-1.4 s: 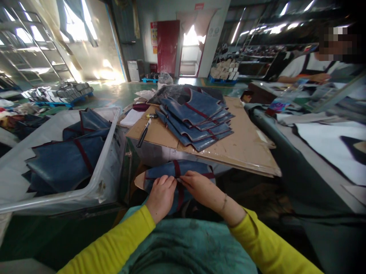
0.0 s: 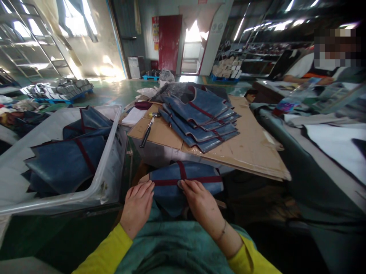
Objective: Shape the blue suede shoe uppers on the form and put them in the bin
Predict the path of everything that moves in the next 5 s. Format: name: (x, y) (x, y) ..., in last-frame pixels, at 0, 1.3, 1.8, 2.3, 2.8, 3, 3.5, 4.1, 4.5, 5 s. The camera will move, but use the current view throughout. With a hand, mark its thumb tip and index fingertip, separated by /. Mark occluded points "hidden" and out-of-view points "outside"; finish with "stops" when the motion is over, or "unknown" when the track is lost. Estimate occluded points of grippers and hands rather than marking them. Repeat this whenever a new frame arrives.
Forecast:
small mallet with black handle: (148, 129) (149, 186) (168, 202) (168, 178) (191, 193) (201, 194) (183, 161) (147, 130) stops
blue suede upper with red stripes: (183, 183) (181, 181) (179, 182) (178, 179) (178, 184) (178, 182) (179, 181) (180, 183) (172, 185) (51, 125)
small white hand tool: (180, 184) (195, 190) (199, 193) (201, 191) (203, 194) (202, 192) (202, 192) (227, 181) (232, 214) (216, 179)
left hand: (151, 195)/(156, 185) (134, 214)/(138, 203) (150, 217)/(152, 207) (154, 209)/(157, 197) (175, 203)/(174, 206) (188, 198)/(184, 201) (172, 172)/(169, 172) (179, 165)/(180, 157) (152, 192)/(160, 182) outside
right hand: (186, 193)/(178, 182) (200, 201)/(195, 188) (207, 204)/(201, 190) (207, 202)/(200, 189) (207, 204)/(201, 190) (208, 204)/(202, 190) (207, 203)/(202, 190) (223, 182)/(220, 173) (225, 223)/(213, 193) (210, 183)/(204, 169)

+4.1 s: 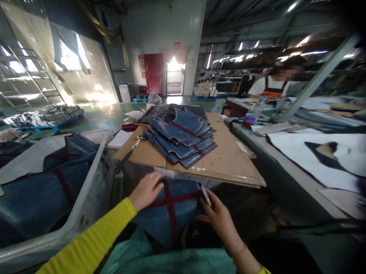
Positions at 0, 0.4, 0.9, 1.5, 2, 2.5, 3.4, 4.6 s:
blue suede upper with red stripes: (170, 204) (160, 209) (24, 157) (46, 195) stops
blue suede upper with red stripes: (183, 124) (183, 124) (183, 124) (181, 124) (182, 124) (158, 89) (109, 126) (171, 217)
small white hand tool: (206, 196) (180, 229) (186, 196) (183, 164) (177, 141) (178, 141) (222, 69) (207, 204)
left hand: (160, 185)/(162, 176) (129, 219)/(138, 206) outside (162, 139)/(167, 132) (171, 118)/(170, 120) (123, 13)/(121, 13) (4, 148)/(18, 141) (130, 198)/(134, 198)
right hand: (202, 198)/(199, 188) (177, 239)/(162, 210) (181, 200)/(176, 187) (187, 167)/(180, 163) (179, 142)/(179, 143) (177, 142)/(179, 140) (194, 98)/(196, 92) (201, 205)/(198, 196)

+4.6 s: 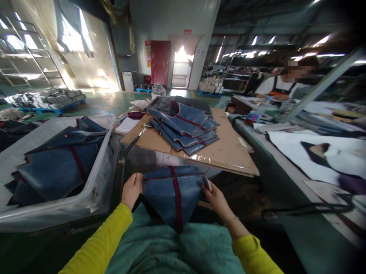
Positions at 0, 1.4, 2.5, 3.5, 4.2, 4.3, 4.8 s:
blue suede upper with red stripes: (176, 192) (176, 181) (175, 181) (173, 184) (172, 182) stops
small white hand tool: (208, 184) (206, 189) (199, 180) (175, 179) (174, 180) (173, 180) (171, 175)
left hand: (140, 175)/(143, 176) (185, 186)/(190, 179) (193, 186)/(196, 179) (166, 197)/(170, 184) (169, 185)/(172, 182) (168, 187)/(172, 182) (165, 189)/(170, 180)
right hand: (202, 184)/(200, 178) (200, 190)/(201, 181) (202, 185)/(198, 177) (178, 182)/(173, 181) (177, 181)/(174, 184) (177, 181)/(174, 183) (175, 182)/(169, 175)

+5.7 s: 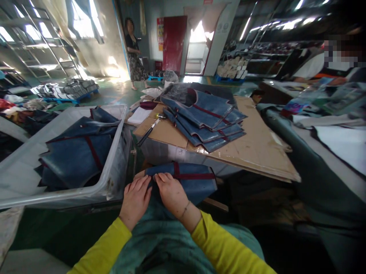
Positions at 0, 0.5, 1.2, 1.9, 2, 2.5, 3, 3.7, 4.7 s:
small mallet with black handle: (150, 129) (150, 129) (154, 148) (158, 174) (159, 172) (168, 191) (175, 166) (191, 180) (168, 188)
blue suede upper with red stripes: (179, 179) (186, 183) (187, 183) (186, 183) (186, 183) (186, 185) (185, 181) (183, 182) (186, 185)
small white hand tool: (155, 177) (190, 177) (216, 178) (213, 188) (213, 189) (214, 191) stops
left hand: (150, 188)/(152, 178) (158, 189)/(160, 178) unknown
right hand: (160, 184)/(155, 175) (196, 184)/(188, 175) (222, 187)/(214, 175) (221, 199)/(212, 185) (221, 199)/(212, 185) (222, 202)/(214, 186) stops

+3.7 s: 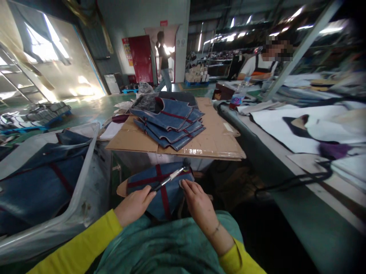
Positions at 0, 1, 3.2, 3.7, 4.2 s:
small mallet with black handle: (166, 181) (145, 195) (122, 151) stops
blue suede upper with red stripes: (161, 185) (162, 187) (59, 182) stops
blue suede upper with red stripes: (173, 113) (173, 113) (173, 113) (170, 113) (150, 42)
small white hand tool: (181, 184) (182, 185) (165, 137) (161, 130) (173, 120)
left hand: (154, 190)/(154, 191) (122, 214)/(126, 207) (89, 125)/(92, 122) (163, 119)/(163, 121) (119, 23)/(118, 33)
right hand: (189, 194)/(182, 181) (188, 192)/(181, 181) (165, 138)/(164, 140) (165, 130)/(164, 130) (168, 119)/(170, 124)

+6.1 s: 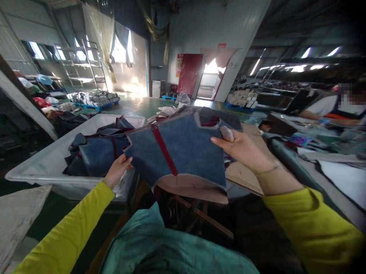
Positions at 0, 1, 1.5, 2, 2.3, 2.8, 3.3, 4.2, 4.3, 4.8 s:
blue suede upper with red stripes: (176, 152) (199, 196) (202, 191) (201, 188) (201, 189) (203, 188) (202, 187) stops
small white hand tool: (227, 134) (234, 197) (235, 201) (232, 212) (233, 213) (236, 197) (225, 195) (200, 188) stops
left hand: (135, 158)/(135, 154) (156, 178)/(157, 169) (217, 195)/(222, 184) (218, 200)/(224, 194) (227, 199)/(228, 196) (229, 204)/(231, 196) (219, 201)/(221, 194) (188, 197)/(193, 187) (188, 198)/(193, 188) (194, 191)/(196, 191)
right hand: (211, 139)/(226, 143) (229, 195)/(225, 190) (231, 202)/(229, 194) (228, 211)/(227, 197) (230, 213)/(230, 198) (240, 202)/(236, 192) (229, 203)/(224, 191) (206, 195)/(198, 187) (206, 194)/(197, 188) (203, 191)/(196, 190)

